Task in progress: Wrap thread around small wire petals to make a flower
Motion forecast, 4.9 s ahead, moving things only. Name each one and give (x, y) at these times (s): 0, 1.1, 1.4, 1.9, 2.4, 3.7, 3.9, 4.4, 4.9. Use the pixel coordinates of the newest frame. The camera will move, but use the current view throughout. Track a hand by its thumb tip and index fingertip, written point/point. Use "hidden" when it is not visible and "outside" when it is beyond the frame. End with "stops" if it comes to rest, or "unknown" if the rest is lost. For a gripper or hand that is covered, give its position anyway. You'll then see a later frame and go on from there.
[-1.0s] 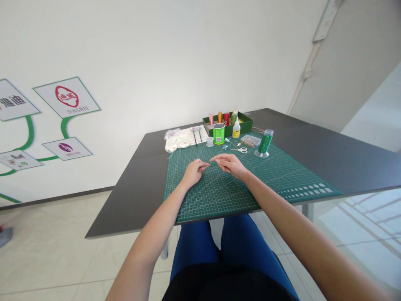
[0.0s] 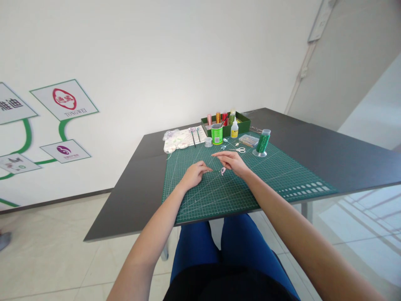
pink flower on wire stem: (222, 171) (219, 159) (214, 153) (210, 151) (205, 148) (206, 148) (207, 149) (178, 143) (174, 143)
green thread spool: (263, 142) (263, 142) (263, 142) (263, 142) (263, 142) (263, 142) (263, 142) (263, 142) (254, 143)
left hand: (206, 170)/(214, 172) (206, 165)/(211, 163) (203, 163)/(207, 161) (203, 162)/(205, 156) (201, 162)/(201, 155) (201, 162)/(201, 155) (202, 163)/(202, 155) (182, 157)/(179, 149) (179, 156)/(176, 149)
right hand: (218, 157)/(212, 156) (216, 163)/(211, 163) (216, 166)/(210, 165) (215, 167)/(209, 168) (215, 168)/(211, 170) (221, 157)/(219, 150) (213, 162)/(210, 151) (216, 156)/(213, 159) (252, 133)/(257, 128)

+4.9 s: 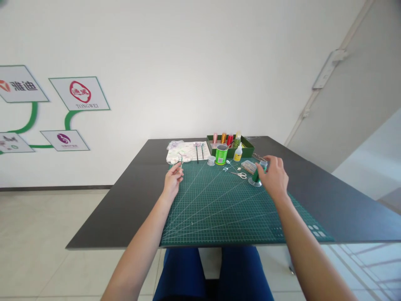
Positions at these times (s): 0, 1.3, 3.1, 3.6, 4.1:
pink flower on wire stem: (181, 157) (200, 145) (257, 99) (256, 94) (246, 103)
green thread spool: (258, 173) hidden (297, 87) stops
left hand: (184, 172)/(181, 163) (194, 160)/(195, 154) (230, 106)/(246, 103) (231, 99)/(244, 100) (220, 109)/(233, 108)

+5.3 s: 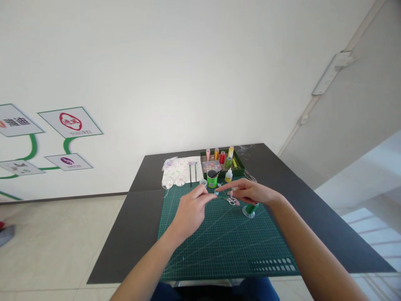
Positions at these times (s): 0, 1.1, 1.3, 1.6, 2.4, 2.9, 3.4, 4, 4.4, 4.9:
pink flower on wire stem: (232, 200) (222, 191) (222, 193) (228, 201) (231, 207) (225, 199) (225, 190) (221, 185) (205, 178) (176, 176)
green thread spool: (251, 209) (251, 209) (251, 209) (251, 209) (251, 209) (251, 209) (251, 209) (250, 208) (248, 210) (261, 221)
left hand: (206, 197)/(218, 197) (199, 200)/(213, 194) (199, 202)/(212, 197) (203, 206)/(216, 202) (206, 207)/(217, 206) (204, 202)/(213, 200) (205, 197)/(216, 193) (204, 194)/(212, 191) (192, 189)/(198, 185) (172, 189)/(173, 183)
right hand: (229, 194)/(216, 192) (221, 217)/(214, 215) (225, 219)/(217, 219) (230, 206)/(218, 202) (228, 197)/(215, 194) (224, 208)/(211, 202) (227, 203)/(218, 199) (250, 200)/(251, 200) (249, 206)/(250, 212) (273, 207)/(261, 207)

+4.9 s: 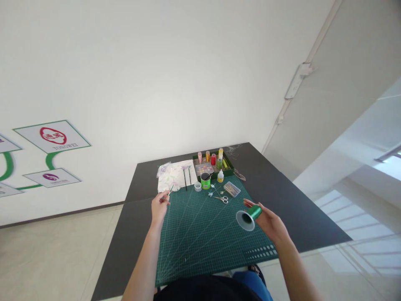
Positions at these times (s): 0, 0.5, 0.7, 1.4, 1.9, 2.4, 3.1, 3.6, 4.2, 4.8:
pink flower on wire stem: (172, 184) (152, 182) (152, 180) (152, 177) (158, 174) (156, 171) (168, 170) (198, 172) (209, 173) (203, 169)
green thread spool: (250, 217) (257, 207) (260, 217) (264, 212) (260, 183) (252, 190) (243, 197) (241, 201) stops
left hand: (169, 197)/(170, 192) (153, 194)/(151, 189) (152, 192)/(150, 187) (152, 190)/(150, 185) (157, 186)/(156, 181) (153, 183)/(152, 178) (163, 182)/(165, 178) (184, 184)/(191, 180) (193, 185)/(201, 180) (189, 184)/(197, 178)
right hand: (259, 203)/(249, 204) (264, 203)/(263, 207) (269, 203)/(266, 206) (272, 201)/(270, 207) (275, 191)/(270, 193) unknown

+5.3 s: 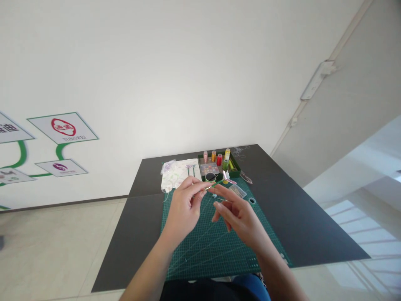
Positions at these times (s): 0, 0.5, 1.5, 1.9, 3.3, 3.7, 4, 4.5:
pink flower on wire stem: (224, 177) (224, 181) (241, 210) (237, 204) (232, 201) (229, 200) (230, 204) (237, 213)
left hand: (204, 190)/(215, 184) (204, 194)/(216, 189) (205, 211)/(225, 208) (205, 208)/(222, 206) (202, 203)/(213, 200) (200, 204)/(210, 202) (201, 205)/(210, 205) (205, 211)/(216, 212)
right hand: (215, 203)/(211, 185) (221, 211)/(211, 204) (233, 191)/(217, 187) (227, 196)/(214, 194) (231, 254)/(216, 246) (238, 270)/(220, 262) (244, 262)/(217, 248) (240, 209)/(216, 196)

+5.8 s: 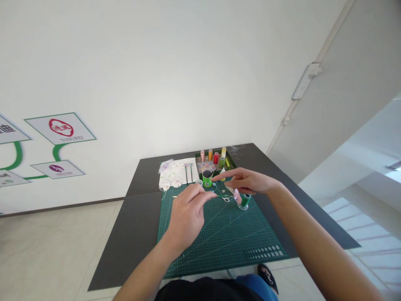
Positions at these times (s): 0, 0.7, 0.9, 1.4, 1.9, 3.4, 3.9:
pink flower on wire stem: (235, 197) (232, 191) (232, 190) (229, 191) (229, 192) (235, 204) (240, 210)
left hand: (205, 196)/(217, 196) (205, 192)/(216, 192) (204, 193)/(216, 188) (204, 193)/(214, 192) (203, 194)/(214, 192) (206, 201)/(219, 201) (210, 204)/(222, 205)
right hand: (225, 184)/(211, 181) (225, 199)/(212, 195) (227, 206)/(213, 200) (233, 225)/(214, 214) (237, 226)/(216, 217) (240, 203)/(218, 191) (240, 199)/(220, 196)

